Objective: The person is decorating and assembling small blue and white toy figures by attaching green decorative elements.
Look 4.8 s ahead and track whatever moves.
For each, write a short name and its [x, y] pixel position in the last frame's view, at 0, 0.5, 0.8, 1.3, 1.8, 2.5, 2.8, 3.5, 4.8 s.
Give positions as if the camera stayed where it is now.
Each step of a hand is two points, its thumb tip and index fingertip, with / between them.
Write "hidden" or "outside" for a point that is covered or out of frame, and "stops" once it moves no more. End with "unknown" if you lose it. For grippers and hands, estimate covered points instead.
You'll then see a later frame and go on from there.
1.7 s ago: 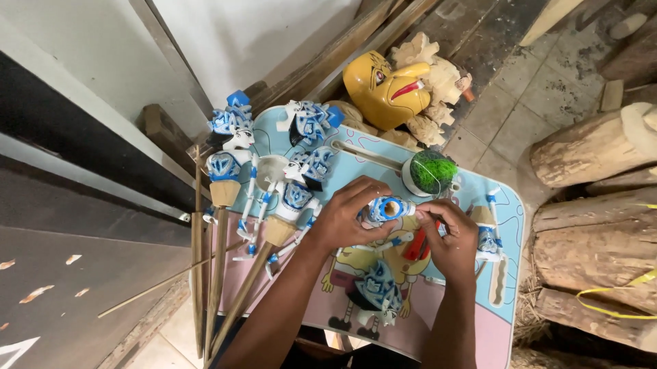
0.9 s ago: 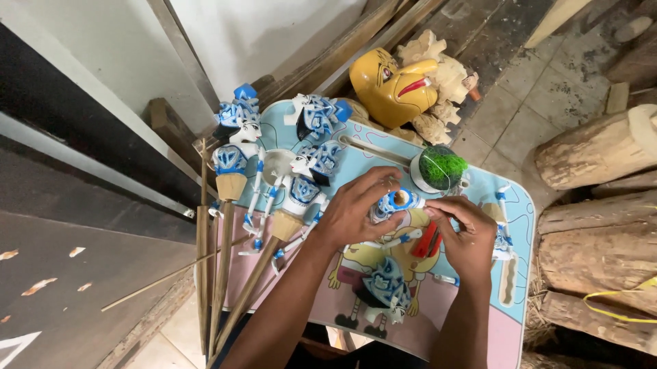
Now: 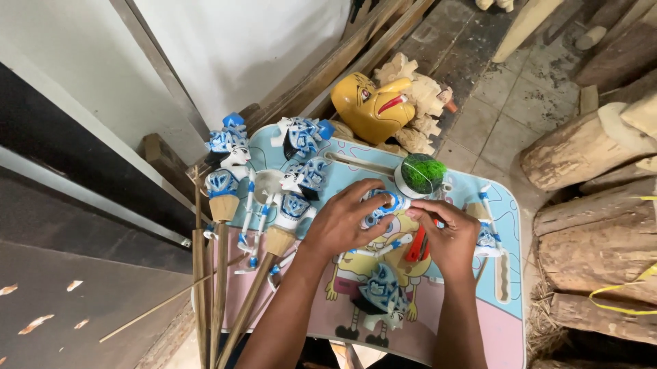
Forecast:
left hand: [388, 216]/[392, 202] [393, 218]/[392, 204] [394, 219]/[393, 205] [394, 219]/[393, 204] [395, 221]/[393, 209] [397, 220]/[392, 208] [398, 220]/[392, 208] [394, 213]/[391, 211] [383, 195]/[387, 197]

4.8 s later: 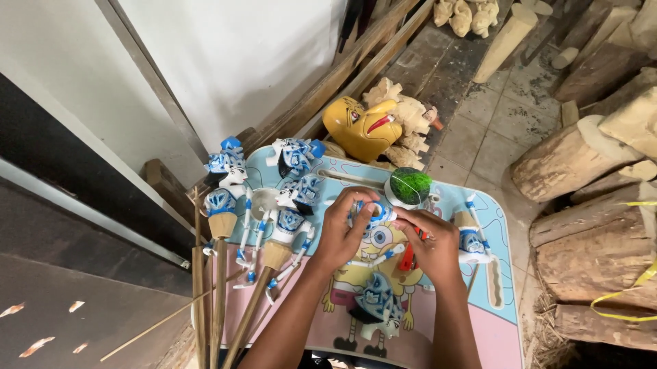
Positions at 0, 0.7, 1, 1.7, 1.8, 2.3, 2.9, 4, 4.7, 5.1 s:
right hand: [396, 222]/[393, 206] [398, 222]/[395, 207] [391, 224]/[394, 204] [378, 210]/[375, 204] [379, 210]/[375, 205] [379, 207]/[377, 207] [386, 204]/[382, 205] [395, 218]/[394, 207] [402, 217]/[398, 211] [418, 228]/[414, 222]

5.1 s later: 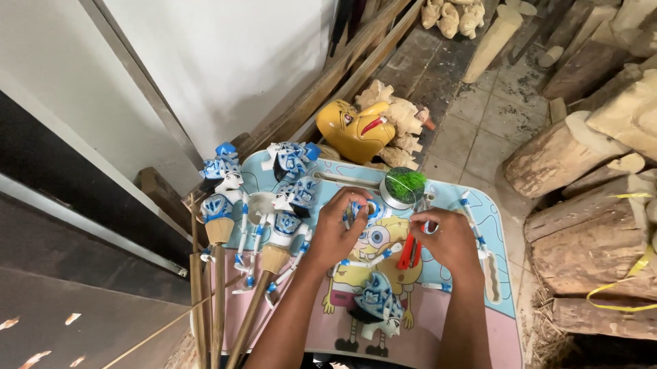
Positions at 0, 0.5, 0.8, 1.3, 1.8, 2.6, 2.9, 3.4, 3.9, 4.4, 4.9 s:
thin white string: [402, 218] [408, 211] [413, 209] [408, 207] [407, 211] [400, 219] [401, 213] [398, 210] [390, 209] [383, 208] [380, 210]
right hand: [415, 226]/[409, 220] [417, 216]/[415, 213] [430, 205]/[422, 205] [418, 208]/[416, 206] [407, 214]/[411, 215] [392, 227]/[395, 216] [397, 216]/[400, 209] [403, 210]/[397, 210] [389, 211]/[390, 206] [379, 210]/[382, 203] [376, 210]/[377, 206]

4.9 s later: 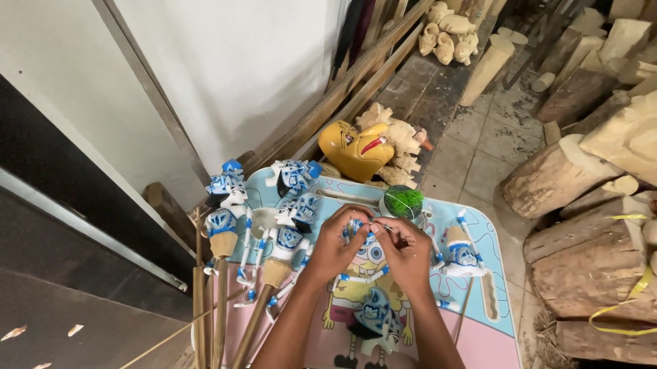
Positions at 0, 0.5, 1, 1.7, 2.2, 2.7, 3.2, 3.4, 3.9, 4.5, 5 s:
thin white string: [379, 224] [379, 221] [372, 218] [379, 216] [377, 218] [368, 203] [358, 208] [357, 207] [359, 212] [353, 207] [359, 214]
left hand: [367, 224]/[370, 224] [367, 222]/[370, 222] [358, 214]/[361, 212] [347, 211]/[352, 214] [348, 209]/[351, 199] [346, 209]/[350, 199] [351, 213]/[352, 199] [352, 214]/[352, 200] [363, 219]/[359, 202] [362, 217]/[361, 207] [359, 217]/[359, 212]
right hand: [375, 225]/[376, 221] [374, 222]/[374, 225] [380, 225]/[379, 221] [411, 215]/[406, 232] [418, 204]/[418, 219] [373, 214]/[376, 197] [359, 215]/[358, 208] [361, 213]/[358, 210] [369, 211]/[366, 211] [363, 216]/[361, 214] [361, 219]/[359, 214]

